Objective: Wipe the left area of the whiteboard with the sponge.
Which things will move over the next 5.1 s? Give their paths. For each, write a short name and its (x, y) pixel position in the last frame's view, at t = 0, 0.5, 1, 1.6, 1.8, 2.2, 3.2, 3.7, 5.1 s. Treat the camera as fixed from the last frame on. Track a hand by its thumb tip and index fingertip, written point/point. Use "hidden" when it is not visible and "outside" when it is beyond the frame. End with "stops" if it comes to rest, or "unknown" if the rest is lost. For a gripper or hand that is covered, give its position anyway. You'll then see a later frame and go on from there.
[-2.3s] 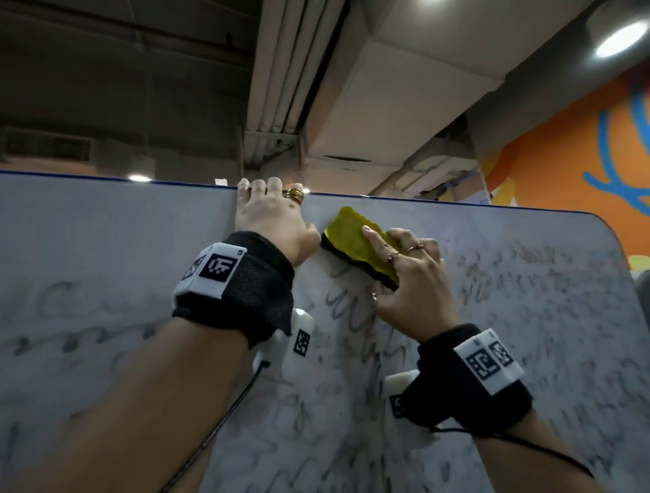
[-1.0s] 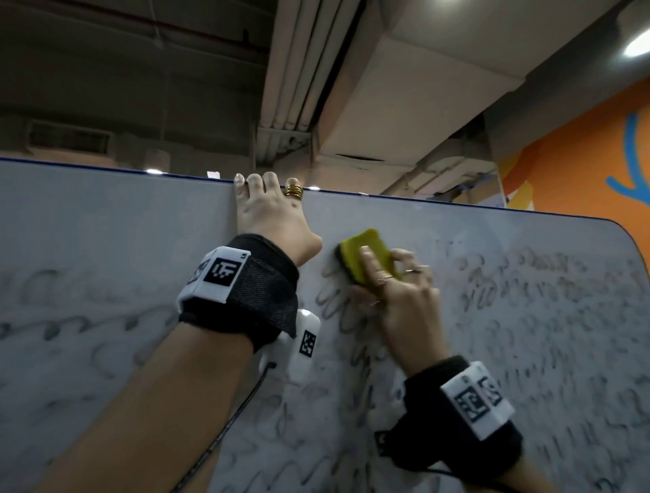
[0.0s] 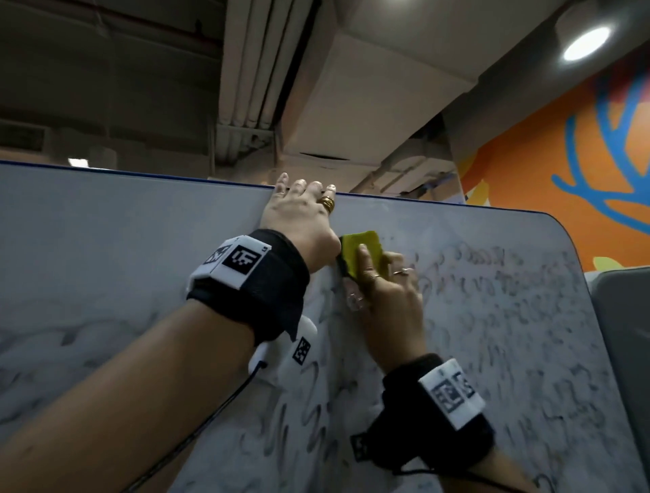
yellow and black sponge: (364, 260) (365, 260) (389, 263) (424, 265) (408, 252) (447, 251) (469, 255) (485, 261) (517, 272)
left hand: (321, 222)/(331, 178) (322, 226)/(328, 178) (322, 230)/(328, 178) (322, 234)/(327, 182) (330, 237)/(326, 182) (390, 230)/(380, 185) (407, 253)/(423, 199) (448, 258)/(443, 218) (498, 248)/(483, 214)
right hand: (349, 279)/(361, 248) (356, 282)/(359, 246) (381, 283)/(384, 251) (415, 277)/(423, 252) (399, 267)/(407, 238) (442, 260)/(444, 234) (472, 277)/(458, 255) (489, 276)/(473, 249) (516, 285)/(504, 259)

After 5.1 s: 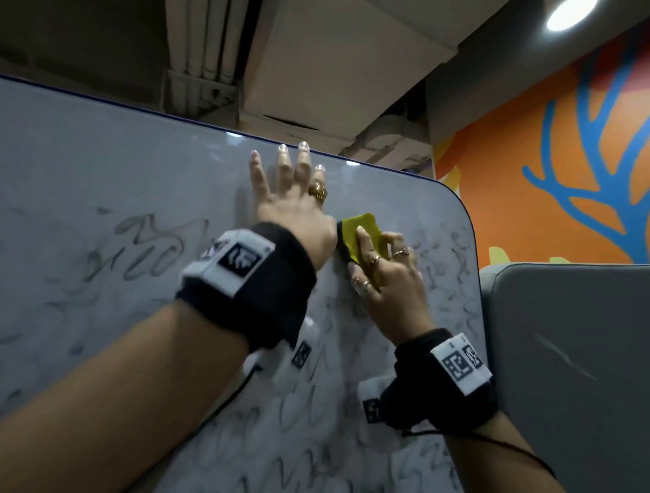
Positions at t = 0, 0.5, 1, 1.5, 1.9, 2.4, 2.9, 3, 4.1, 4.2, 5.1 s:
yellow and black sponge: (364, 246) (385, 252) (440, 275) (457, 262) (464, 259) (441, 259) (453, 260) (447, 282) (434, 295) (450, 293) (435, 304)
left hand: (328, 206)/(318, 155) (350, 190)/(350, 151) (360, 194)/(349, 149) (376, 211)/(350, 147) (374, 212)/(346, 149) (373, 215)/(344, 152) (371, 214)/(346, 150) (372, 214)/(345, 150) (369, 218)/(346, 155) stops
right hand: (352, 263)/(358, 228) (379, 268)/(383, 232) (428, 280)/(435, 253) (449, 264)/(459, 241) (460, 262)/(467, 242) (436, 260)/(446, 237) (445, 260)/(455, 243) (445, 284)/(453, 261) (430, 305)/(439, 277) (446, 295)/(457, 275) (427, 307)/(441, 281)

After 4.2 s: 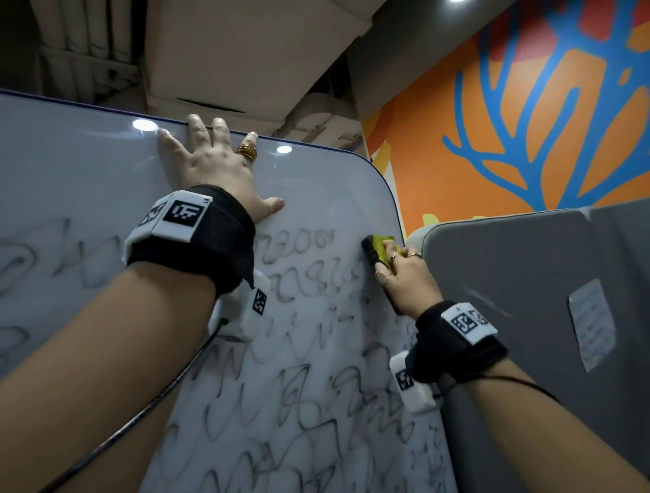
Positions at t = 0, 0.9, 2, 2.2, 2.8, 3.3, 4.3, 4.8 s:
yellow and black sponge: (382, 261) (369, 275) (342, 244) (315, 273) (281, 285) (280, 278) (121, 295) (78, 283)
left hand: (286, 194)/(251, 124) (285, 193)/(253, 122) (228, 172)/(243, 130) (172, 155)/(173, 109) (72, 153)/(66, 97) outside outside outside
right hand: (378, 263)/(387, 242) (361, 279)/(372, 251) (334, 245)/(348, 222) (303, 277)/(318, 244) (267, 292)/(280, 249) (265, 283)/(286, 246) (85, 318)/(135, 247) (38, 316)/(83, 233)

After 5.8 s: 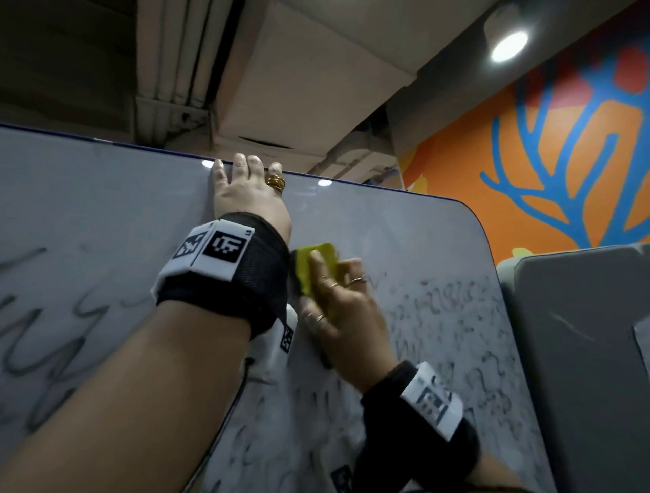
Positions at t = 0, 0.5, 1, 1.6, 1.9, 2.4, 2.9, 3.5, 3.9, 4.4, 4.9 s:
yellow and black sponge: (317, 283) (363, 288) (352, 278) (318, 290) (391, 287) (337, 310) (325, 322) (306, 324) (344, 327) (308, 318) (306, 286)
left hand: (271, 195)/(276, 154) (272, 197)/(276, 154) (274, 197)/(277, 154) (268, 202)/(269, 165) (271, 197)/(272, 163) (270, 196)/(268, 165) (267, 199)/(267, 165) (263, 201)/(263, 167) (264, 197)/(264, 162) (262, 201)/(264, 163) (225, 257)/(239, 222)
right hand: (306, 303)/(312, 252) (351, 298)/(359, 256) (338, 282)/(352, 244) (309, 299)/(316, 251) (376, 290)/(392, 265) (330, 326)/(335, 275) (309, 338)/(317, 287) (292, 342)/(298, 287) (330, 337)/(341, 289) (308, 351)/(305, 315) (298, 310)/(268, 271)

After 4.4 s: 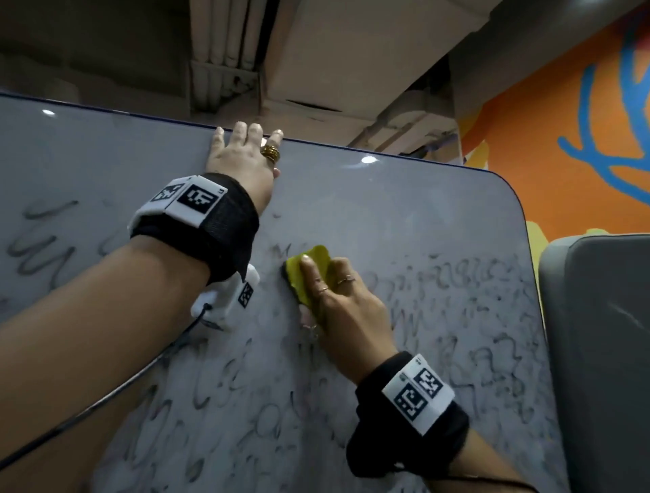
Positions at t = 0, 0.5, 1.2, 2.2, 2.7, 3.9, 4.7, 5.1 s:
yellow and black sponge: (310, 280) (307, 247) (367, 226) (270, 220) (224, 253) (146, 234) outside outside
left hand: (272, 160)/(277, 121) (229, 213)/(245, 180) (233, 241)/(223, 201) (128, 276)/(138, 256) (173, 281)/(195, 242) (182, 241)/(145, 209) (37, 249)/(6, 199) (32, 268)/outside
right hand: (305, 310)/(310, 276) (298, 271)/(269, 230) (363, 248)/(335, 213) (261, 245)/(248, 195) (202, 289)/(269, 201) (189, 128)/(196, 122) (82, 113)/(110, 108) (83, 115)/(116, 115)

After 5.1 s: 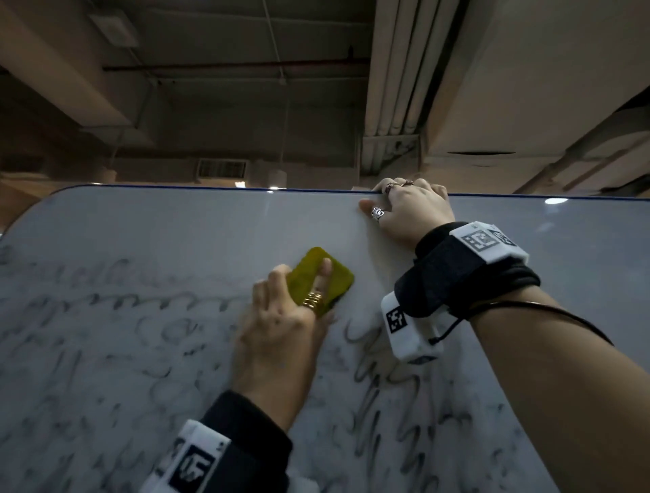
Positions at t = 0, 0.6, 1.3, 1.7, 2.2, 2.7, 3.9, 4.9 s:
yellow and black sponge: (316, 288) (308, 286) (221, 284) (90, 288) (60, 275) (6, 270) outside outside
left hand: (329, 318)/(315, 259) (328, 305)/(316, 259) (232, 330)/(222, 268) (98, 317)/(86, 324) (77, 297)/(69, 252) (15, 284)/(12, 260) outside outside/(23, 325)
right hand: (362, 199)/(375, 194) (366, 198)/(379, 197) (268, 200)/(272, 175) (252, 209)/(261, 184) (191, 201)/(197, 164) (161, 197)/(189, 173) (127, 288)/(120, 244) (141, 306)/(123, 262)

